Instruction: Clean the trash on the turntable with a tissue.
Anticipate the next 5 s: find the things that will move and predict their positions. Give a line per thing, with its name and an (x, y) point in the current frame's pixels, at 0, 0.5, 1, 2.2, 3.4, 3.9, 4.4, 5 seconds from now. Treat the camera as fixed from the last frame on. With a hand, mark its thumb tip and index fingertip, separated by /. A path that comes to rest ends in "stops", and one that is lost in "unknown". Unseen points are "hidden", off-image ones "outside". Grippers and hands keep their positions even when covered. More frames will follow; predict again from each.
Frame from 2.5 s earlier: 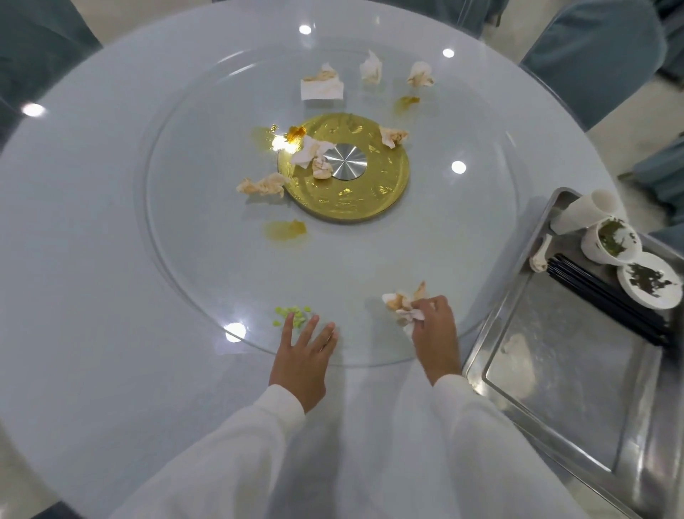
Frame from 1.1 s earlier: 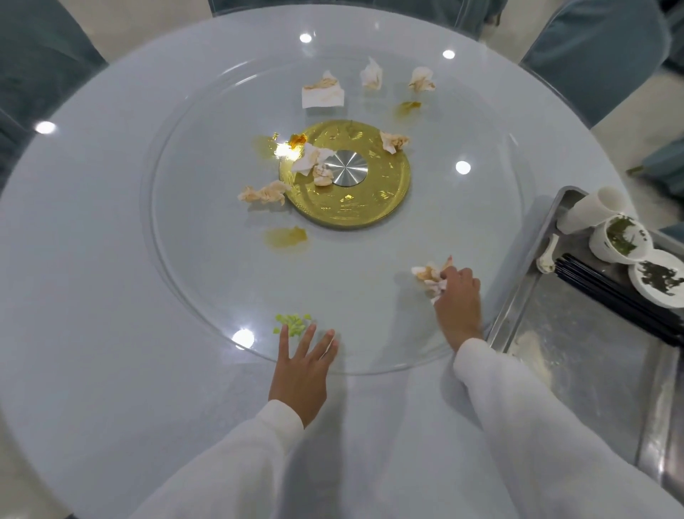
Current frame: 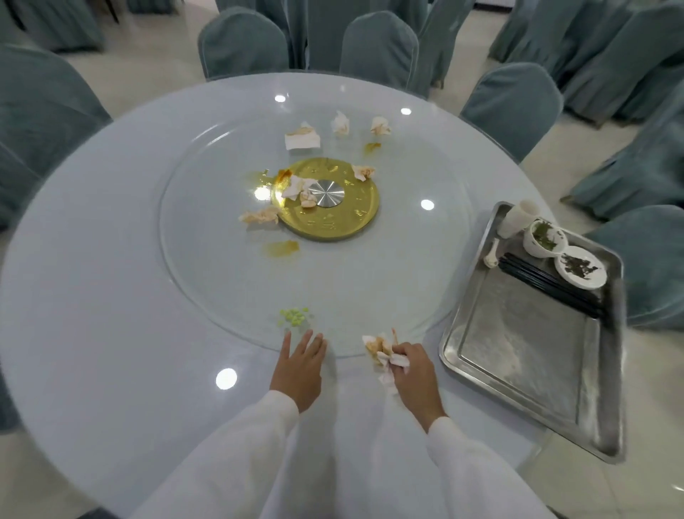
wad of stained tissues: (383, 354) (409, 378) (440, 395) (494, 378) outside outside outside outside
left hand: (314, 368)/(322, 334) (315, 388)/(314, 347) (328, 394)/(327, 349) (380, 385)/(379, 355) outside outside outside outside
right hand: (394, 362)/(392, 359) (411, 386)/(412, 384) (442, 400)/(444, 398) (494, 381)/(498, 381) outside outside outside outside

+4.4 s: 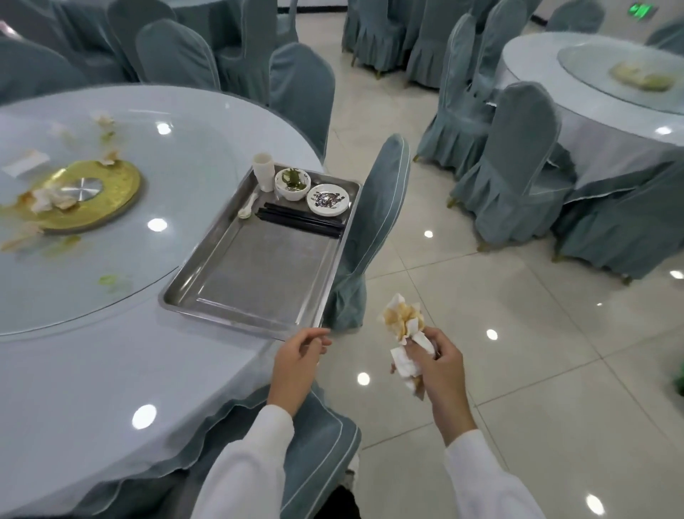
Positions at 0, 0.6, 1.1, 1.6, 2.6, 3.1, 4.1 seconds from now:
wad of stained tissues: (407, 335) (425, 240) (413, 176) (374, 153) (353, 136) (355, 138) (358, 145)
left hand: (317, 340)/(327, 334) (346, 268)/(355, 261) (354, 220)/(357, 215) (320, 196)/(317, 194) (315, 205)/(311, 207) (315, 205)/(311, 207) (318, 203)/(315, 200)
right hand: (404, 342)/(407, 334) (425, 245)/(425, 241) (415, 177)/(414, 175) (374, 154)/(375, 150) (352, 137)/(353, 132) (354, 139)/(356, 134) (358, 146)/(359, 142)

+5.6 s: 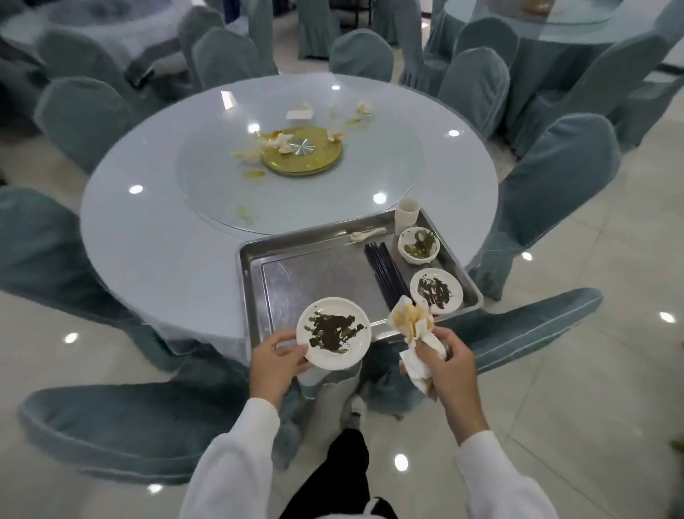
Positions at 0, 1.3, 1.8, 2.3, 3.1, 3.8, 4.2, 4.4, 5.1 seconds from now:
wad of stained tissues: (415, 334) (132, 359) (37, 333) (15, 274) (35, 260) (182, 215) (245, 199) (266, 200) (236, 207)
small white plate with dark sauce: (333, 333) (7, 419) outside outside outside (137, 222) (177, 232) (188, 240) (209, 243)
green vegetable scraps: (246, 213) (246, 213) (246, 213) (246, 213) (246, 213) (246, 213) (246, 213) (246, 213) (231, 219)
left hand: (306, 351)/(301, 338) outside outside outside outside (117, 215)/(124, 205) (163, 219)/(169, 213) (172, 227)/(178, 223) (189, 230)/(195, 229)
right hand: (415, 343)/(419, 332) (131, 361)/(137, 351) (32, 332)/(41, 325) (11, 278)/(17, 272) (33, 262)/(38, 256) (179, 217)/(185, 213) (242, 202)/(248, 195) (265, 200)/(273, 200) (241, 213)/(241, 209)

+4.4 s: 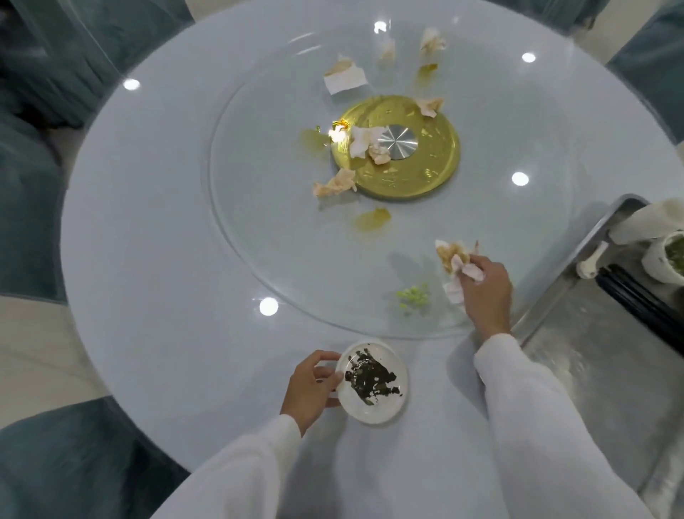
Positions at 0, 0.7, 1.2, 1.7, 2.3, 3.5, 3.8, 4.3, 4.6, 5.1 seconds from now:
wad of stained tissues: (456, 268) (400, 290) (383, 340) (344, 286) (367, 299) (406, 274) (395, 229) (392, 189) (368, 217) (387, 192)
small white plate with dark sauce: (372, 382) (386, 363) (373, 358) (363, 356) (355, 356) (349, 373) stops
green vegetable scraps: (413, 296) (399, 311) (362, 335) (364, 344) (353, 346) (346, 358) stops
left hand: (339, 375)/(342, 363) (356, 361)/(358, 352) (351, 354)/(350, 345) (337, 354)/(338, 345) (323, 361)/(324, 351) (299, 285)/(304, 269) (293, 253)/(294, 234) (298, 254)/(297, 236) (297, 253)/(295, 235) (309, 259)/(304, 237)
right hand: (465, 271)/(465, 263) (421, 300)/(408, 291) (405, 351)/(390, 340) (364, 288)/(350, 281) (383, 304)/(376, 293) (415, 279)/(411, 271) (405, 241)/(402, 229) (404, 195)/(398, 188) (382, 227)/(375, 218) (401, 200)/(394, 194)

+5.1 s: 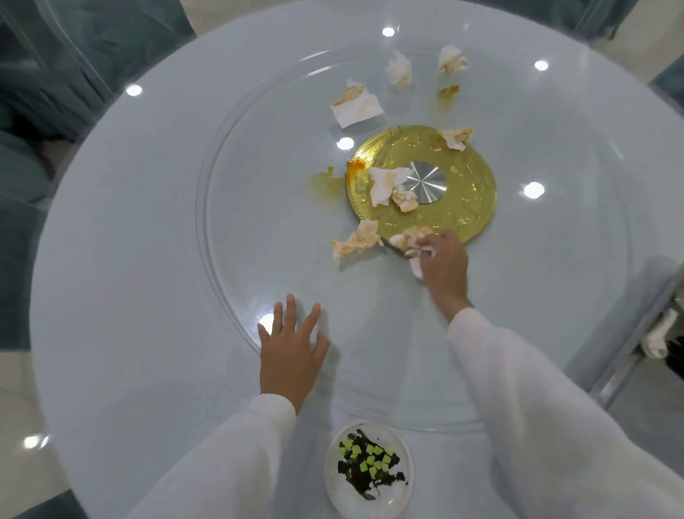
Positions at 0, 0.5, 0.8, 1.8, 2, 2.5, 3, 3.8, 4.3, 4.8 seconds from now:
wad of stained tissues: (413, 244) (382, 294) (390, 288) (396, 276) (449, 238) (390, 178) (387, 213) (350, 178) (334, 235) (334, 177)
long twisted stained tissue: (358, 241) (358, 241) (358, 241) (400, 259) hidden hidden hidden hidden hidden hidden
crumpled white and brown tissue: (392, 188) (392, 188) (392, 188) (392, 188) (392, 188) (383, 200) hidden hidden hidden hidden
left hand: (321, 331)/(315, 301) (322, 332)/(319, 304) (300, 303)/(306, 295) (295, 267)/(292, 244) (303, 272)/(293, 246) (310, 276)/(295, 249) (310, 274)/(296, 249) (315, 278)/(300, 256) (319, 287)/(302, 256) (315, 288)/(300, 256)
right hand: (430, 255)/(421, 247) (402, 311)/(393, 300) (409, 298)/(400, 288) (400, 291)/(400, 277) (453, 248)/(454, 240) (391, 184)/(390, 174) (385, 224)/(389, 211) (359, 190)/(351, 177) (353, 247)/(336, 232) (344, 191)/(335, 178)

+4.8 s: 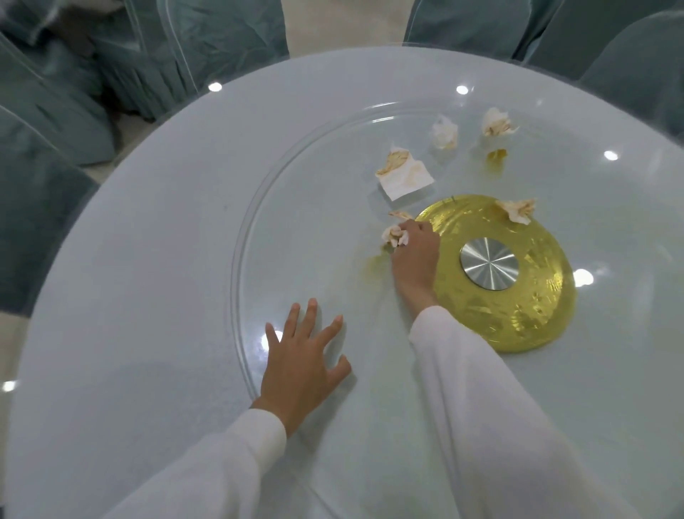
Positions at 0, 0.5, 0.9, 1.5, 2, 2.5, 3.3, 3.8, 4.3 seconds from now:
wad of stained tissues: (397, 232) (369, 321) (370, 260) (354, 306) (363, 317) (398, 278) (451, 435) (500, 496) (476, 495)
left hand: (346, 355)/(339, 312) (302, 335)/(308, 307) (304, 339)/(307, 307) (299, 324)/(306, 297) (321, 359)/(326, 333) (313, 327)/(314, 301) (370, 477)/(367, 412) (353, 421)/(345, 377) outside/(402, 469)
right hand: (404, 250)/(397, 234) (384, 344)/(369, 324) (378, 275)/(369, 260) (369, 327)/(354, 306) (379, 337)/(363, 318) (411, 291)/(402, 272) (461, 461)/(448, 430) (503, 507)/(509, 482) (478, 495)/(480, 473)

